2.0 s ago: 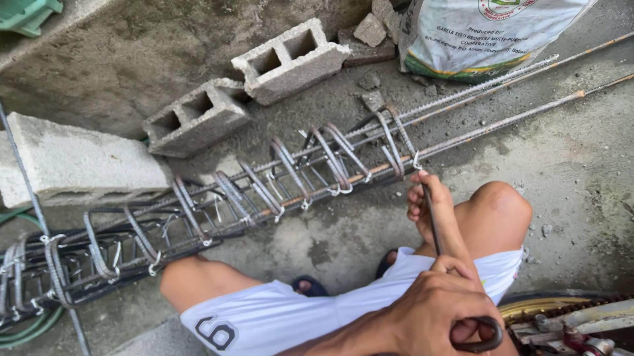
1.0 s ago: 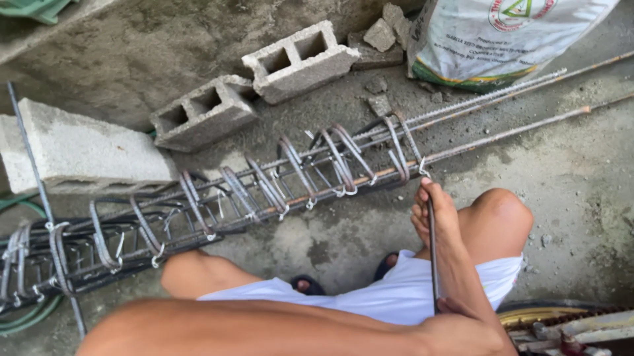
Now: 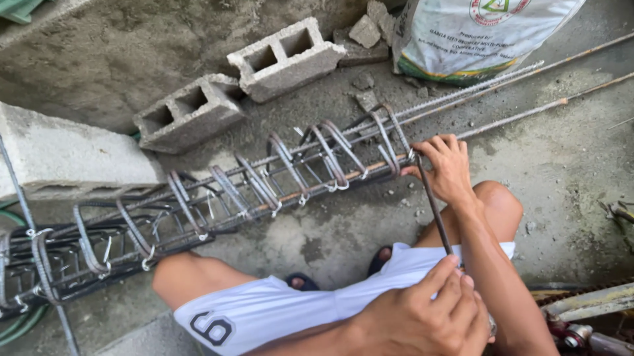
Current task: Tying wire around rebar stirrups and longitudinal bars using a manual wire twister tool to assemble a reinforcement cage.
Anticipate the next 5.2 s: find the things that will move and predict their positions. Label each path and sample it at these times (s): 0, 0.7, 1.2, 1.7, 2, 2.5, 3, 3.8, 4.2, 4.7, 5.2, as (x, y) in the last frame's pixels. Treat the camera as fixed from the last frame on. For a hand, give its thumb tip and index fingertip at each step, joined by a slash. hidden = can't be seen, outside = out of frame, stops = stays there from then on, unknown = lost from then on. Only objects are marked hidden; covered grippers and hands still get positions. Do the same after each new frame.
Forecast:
metal wire twister hook with loop handle: (441, 229) (442, 234) (454, 220) (455, 208) (427, 188) (354, 226) (372, 257) (414, 261) (416, 239) (467, 242) (541, 240)
left hand: (476, 307)/(478, 294) (514, 323)/(485, 293) (531, 284)/(505, 285) (439, 260)/(468, 164) (434, 232)/(411, 167) (314, 259)/(310, 245) (331, 313)/(362, 317) (410, 351)/(422, 299) (425, 345)/(416, 311) (519, 332)/(516, 312) (560, 311)/(587, 224)

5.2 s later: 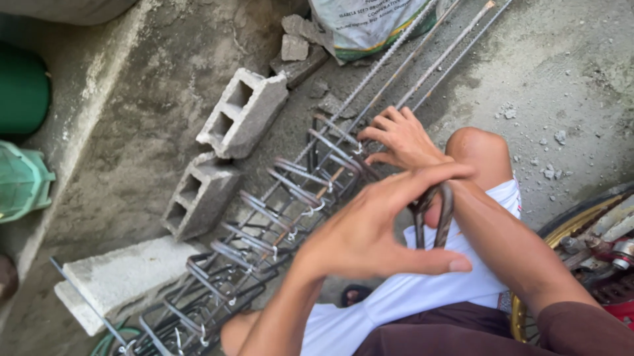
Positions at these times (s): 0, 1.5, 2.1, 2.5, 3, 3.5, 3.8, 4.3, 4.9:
metal wire twister hook with loop handle: (421, 203) (413, 34) (266, 83) (272, 103) (305, 159) (296, 174) (306, 180) (327, 188) (304, 169)
left hand: (457, 265)/(460, 165) outside (213, 47)/(230, 53) (269, 98)/(287, 94) (312, 206)/(307, 180) (320, 215)/(311, 191) (325, 223)/(316, 200) (342, 227)/(331, 206) (324, 214)/(311, 193)
right hand: (366, 165)/(359, 139) (365, 167)/(356, 133) (366, 168)/(361, 136) (363, 166)/(361, 137) (383, 126)/(373, 114) (381, 134)/(370, 124) stops

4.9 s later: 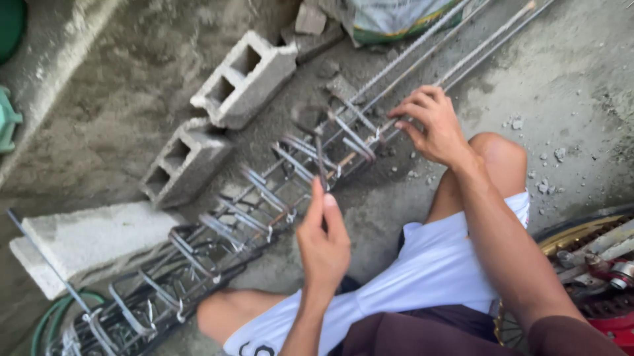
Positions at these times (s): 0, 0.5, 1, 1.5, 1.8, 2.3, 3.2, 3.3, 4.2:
metal wire twister hook with loop handle: (320, 158) (344, 184) (373, 190) (337, 191) (364, 189) (338, 191) (363, 191) (362, 193) (267, 339)
rectangular steel stirrup: (351, 134) (351, 134) (351, 134) (351, 134) (351, 134) (351, 134) (341, 154) (338, 151) (329, 152)
left hand: (335, 210)/(323, 185) (345, 217)/(335, 194) (372, 232)/(366, 212) (356, 231)/(347, 210) (368, 235)/(362, 212) (341, 232)/(336, 211) (366, 228)/(359, 203) (363, 229)/(360, 207) (264, 352)/(269, 320)
right hand: (399, 131)/(390, 120) (396, 131)/(389, 121) (397, 131)/(390, 120) (397, 131)/(390, 121) (406, 129)/(405, 110) (352, 197)/(354, 185) (355, 196)/(361, 187) (353, 196)/(359, 186) (347, 171)/(349, 175)

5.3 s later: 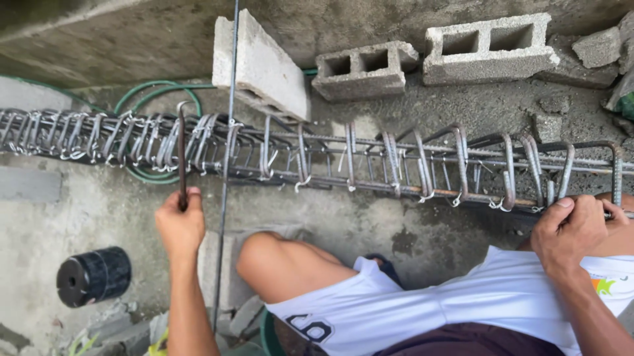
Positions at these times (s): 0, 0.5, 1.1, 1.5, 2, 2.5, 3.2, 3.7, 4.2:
metal wire twister hook with loop handle: (182, 163) (209, 153) (181, 140) (187, 137) (191, 136) (206, 138) (151, 123) (337, 170) (535, 213)
short bent piece of tie wire: hidden hidden hidden hidden hidden (209, 180) (186, 172) (368, 206) (461, 258)
rectangular steel stirrup: (567, 172) (578, 178) (580, 173) (582, 168) (582, 173) (586, 173) (591, 169) (596, 184) (614, 204)
left hand: (195, 193)/(194, 198) (219, 179)/(218, 179) (181, 169)/(176, 169) (185, 167)/(180, 167) (194, 170)/(197, 167) (206, 172)/(205, 164) (171, 157)/(176, 151) (332, 198)/(340, 190) (485, 231)/(495, 223)
right hand: (567, 200)/(562, 210) (582, 204)/(578, 215) (586, 198)/(585, 214) (586, 194)/(583, 214) (585, 196)/(581, 216) (587, 197)/(582, 218) (592, 196)/(589, 218) (593, 213)/(594, 221) (499, 226)/(492, 250)

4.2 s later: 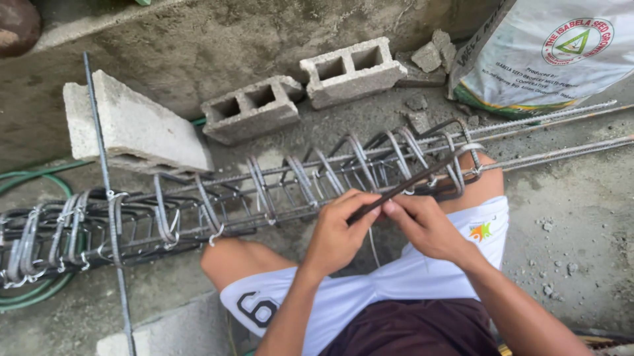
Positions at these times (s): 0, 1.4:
metal wire twister hook with loop handle: (406, 185) (402, 230)
short bent piece of tie wire: (372, 242) (377, 221)
left hand: (380, 212)/(384, 203) (377, 257)/(386, 252)
right hand: (390, 206)/(393, 227) (384, 196)/(398, 208)

